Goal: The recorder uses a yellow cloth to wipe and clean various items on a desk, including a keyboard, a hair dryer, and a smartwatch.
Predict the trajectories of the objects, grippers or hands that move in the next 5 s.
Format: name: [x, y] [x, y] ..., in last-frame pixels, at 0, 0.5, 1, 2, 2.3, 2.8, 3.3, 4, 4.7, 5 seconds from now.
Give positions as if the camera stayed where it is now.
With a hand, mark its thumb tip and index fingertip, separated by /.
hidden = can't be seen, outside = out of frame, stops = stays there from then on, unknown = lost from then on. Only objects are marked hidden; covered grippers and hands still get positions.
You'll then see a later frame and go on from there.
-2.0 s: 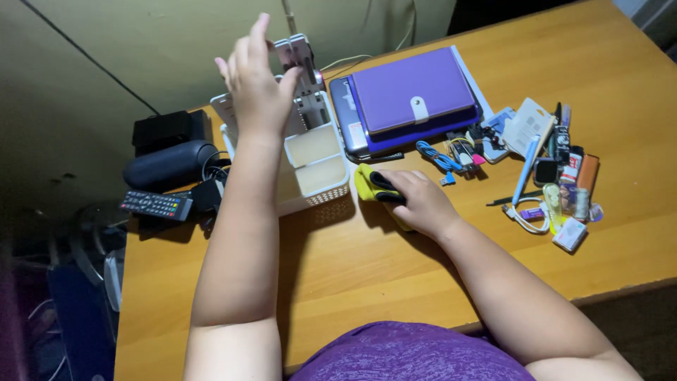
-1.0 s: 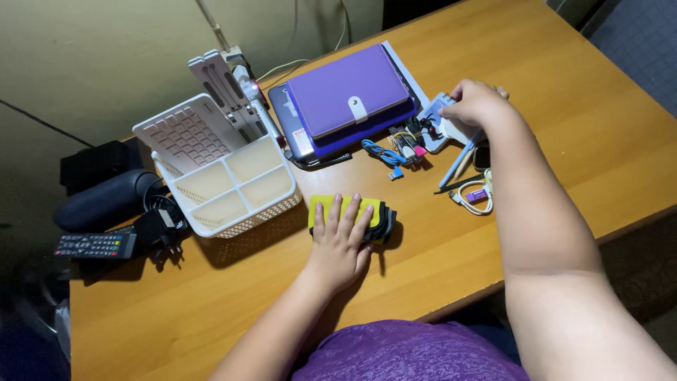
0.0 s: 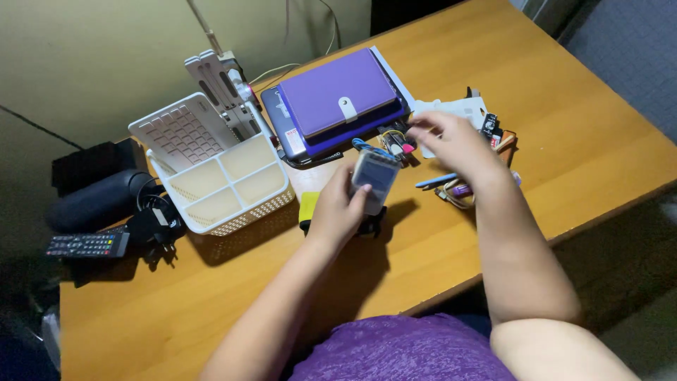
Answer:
small blue spiral notepad: [374, 180] [356, 175] [359, 202] stops
cream sticky-note backing card: [465, 112] [465, 101] [390, 97] [371, 131] [365, 132] [362, 133] [365, 141] [368, 143] [356, 142] [288, 194]
cat-shaped sticky note pad: [425, 109] [425, 109] [413, 119] [385, 141] [376, 144] [373, 146] [375, 154] [380, 156] [384, 164] hidden
cat-shaped sticky note pad: hidden [434, 140] [434, 140] [434, 140] [434, 140] [434, 140] [431, 147] [427, 134] [414, 136] [342, 193]
left hand: [371, 191]/[365, 169] [356, 176]/[339, 170] [384, 124]/[383, 118] [359, 153]/[362, 146] [358, 155]/[361, 147] [356, 154]/[360, 145] [359, 158]/[354, 147] [362, 160]/[357, 147] [364, 159]/[353, 135] [339, 184]/[335, 154]
right hand: [411, 134]/[410, 127] [453, 118]/[460, 124] [433, 106]/[419, 115] [399, 144]/[389, 127] [390, 155]/[377, 137] [378, 160]/[370, 135] [432, 139]/[438, 127] [444, 147]/[427, 145] [423, 145]/[418, 108] [360, 186]/[353, 169]

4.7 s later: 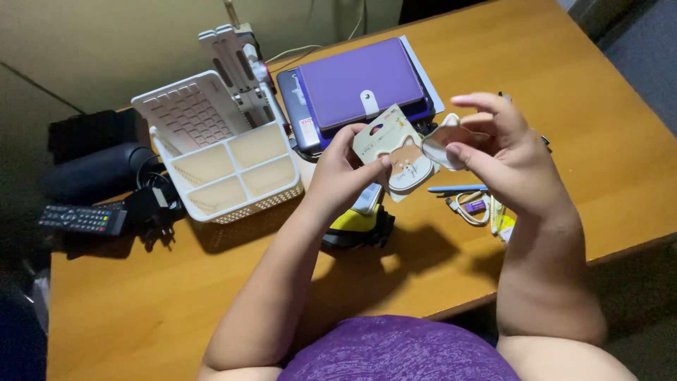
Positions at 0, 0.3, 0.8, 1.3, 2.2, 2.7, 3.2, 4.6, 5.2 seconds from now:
yellow and black cloth: [355, 224] [355, 224] [355, 224] [355, 224] [355, 224] [355, 224] [363, 231] [351, 217] [225, 241]
small blue spiral notepad: [367, 199] [367, 199] [367, 199] [367, 199] [367, 199] [367, 199] [376, 183] [293, 193] [292, 176]
cream sticky-note backing card: [394, 149] [362, 177] [238, 117] [247, 130] [250, 136] hidden hidden hidden hidden
cat-shaped sticky note pad: [449, 143] [359, 206] hidden hidden hidden hidden hidden hidden hidden
left hand: [387, 159]/[377, 131] [361, 187]/[359, 153] [229, 149]/[216, 117] [233, 154]/[227, 131] [247, 146]/[240, 145] [242, 140]/[232, 126] [358, 194]/[358, 170] [222, 199]/[269, 167] [252, 201]/[272, 176]
right hand: [454, 152]/[454, 110] [382, 190]/[378, 172] [258, 131]/[263, 114] [271, 134]/[271, 129] [264, 137]/[260, 128] [290, 156]/[266, 118] [362, 247]/[359, 201] [373, 236]/[357, 199] [262, 251]/[216, 224]

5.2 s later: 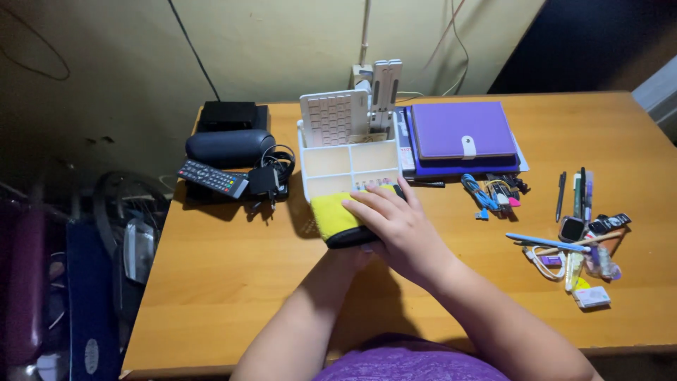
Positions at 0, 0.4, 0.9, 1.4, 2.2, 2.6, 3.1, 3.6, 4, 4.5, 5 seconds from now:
yellow and black cloth: [349, 217] [411, 263] [386, 192] [342, 220] [396, 207] [344, 219] [445, 224] [419, 212] [380, 209] [454, 192] [388, 200]
small blue spiral notepad: [370, 190] [337, 194] [371, 232] [343, 184] hidden hidden [380, 208] [383, 208] [385, 209] stops
left hand: [352, 197]/[374, 181] [298, 186]/[339, 167] [342, 197]/[374, 181] [316, 191]/[353, 176] [382, 229]/[369, 177] [352, 208]/[359, 185] [358, 222]/[352, 177] [406, 245]/[373, 190] [406, 251]/[372, 193] [387, 233]/[366, 182] [388, 238]/[374, 182]
right hand: [367, 237]/[346, 201] [434, 276]/[415, 248] [403, 206]/[397, 169] [364, 231]/[342, 206] [424, 228]/[416, 188] [372, 227]/[345, 198] [472, 237]/[453, 212] [443, 229]/[431, 167] [386, 220]/[389, 168] [456, 191]/[471, 165] [399, 204]/[400, 159]

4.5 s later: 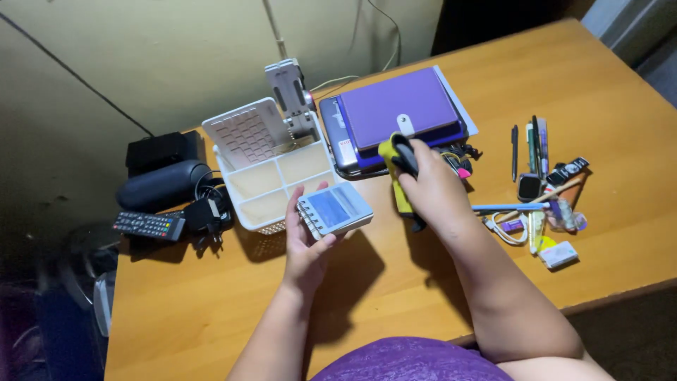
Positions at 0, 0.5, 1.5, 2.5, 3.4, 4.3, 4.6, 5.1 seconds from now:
yellow and black cloth: [401, 175] [298, 217] [377, 180] [399, 182] [376, 196] [374, 199] [375, 198] [366, 203]
small blue spiral notepad: [335, 211] [336, 208] [337, 204] [329, 201] [296, 127] [297, 134] [281, 130] [281, 130]
left hand: [333, 239]/[305, 189] [338, 242]/[314, 187] [334, 233]/[312, 185] [310, 230]/[315, 191] [285, 138]/[284, 107] [289, 143]/[277, 109] [282, 146]/[275, 105] [296, 221]/[296, 210]
right hand: [399, 174]/[408, 144] [331, 210]/[320, 162] [385, 186]/[383, 147] [399, 179]/[399, 153] [371, 194]/[367, 175] [370, 198]/[364, 176] [370, 196]/[365, 175] [356, 208]/[358, 172]

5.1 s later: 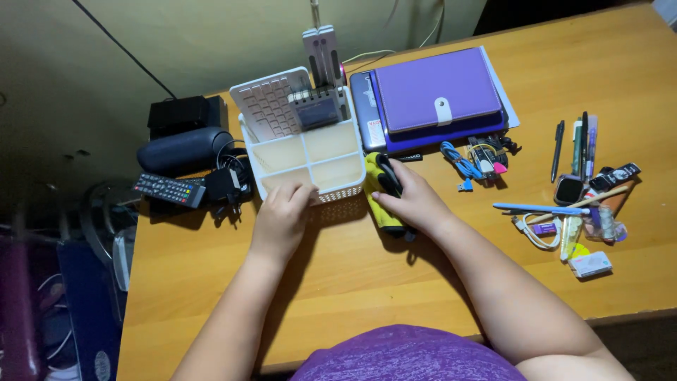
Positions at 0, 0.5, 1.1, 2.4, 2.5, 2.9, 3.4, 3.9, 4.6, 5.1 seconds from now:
yellow and black cloth: [385, 193] [389, 192] [389, 196] [389, 196] [389, 196] [389, 196] [467, 124] [308, 235] [360, 195] [370, 178]
white plastic organizer basket: [306, 160] [294, 165] [288, 160] stops
silver and pink handheld fan: hidden [339, 94] [339, 94] [390, 115] [377, 169] [306, 206] [347, 182] [377, 185] [337, 190] [349, 214]
left hand: [310, 203]/[312, 193] [293, 203]/[303, 193] [316, 208]/[307, 186] [341, 228]/[344, 217] [342, 228]/[344, 210] [289, 207]/[341, 189] [325, 183]/[361, 187] [352, 204]/[371, 203] [321, 192]/[352, 200] [335, 196]/[363, 216]
right hand: [373, 196]/[379, 159] [381, 189]/[388, 153] [376, 130]/[390, 108] [401, 101]/[427, 63] [390, 148]/[409, 113] [377, 168]/[391, 126] [446, 142]/[473, 118] [350, 247]/[328, 220] [381, 194]/[357, 192] [396, 187]/[381, 161]

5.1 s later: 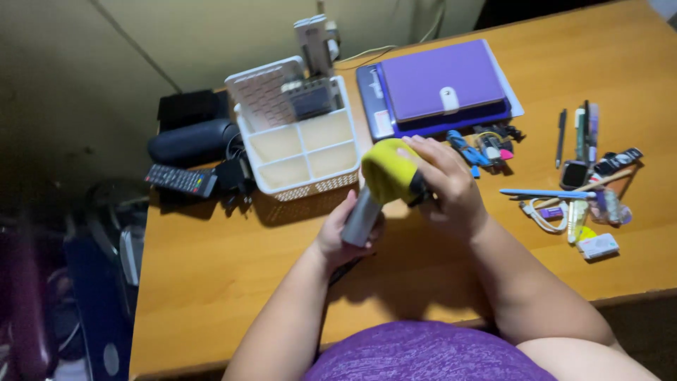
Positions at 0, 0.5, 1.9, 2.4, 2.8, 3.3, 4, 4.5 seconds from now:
yellow and black cloth: [394, 171] [327, 265] [335, 257] [418, 164] [362, 227] [348, 244] [395, 176] [342, 267]
silver and pink handheld fan: [367, 210] [369, 189] [358, 189] [371, 202] [383, 181] [378, 187] [373, 210] [369, 189]
left hand: [351, 193]/[379, 212] [355, 189]/[378, 207] [352, 192]/[374, 186] [352, 202]/[374, 188] [326, 188]/[380, 185] [343, 189]/[381, 189] [322, 191]/[380, 197] [296, 187]/[383, 178]
right hand: [415, 181]/[401, 156] [356, 265]/[329, 260] [355, 261]/[330, 257] [432, 171]/[410, 156] [376, 239]/[354, 230] [366, 253]/[342, 250] [421, 184]/[401, 162] [365, 271]/[340, 270]

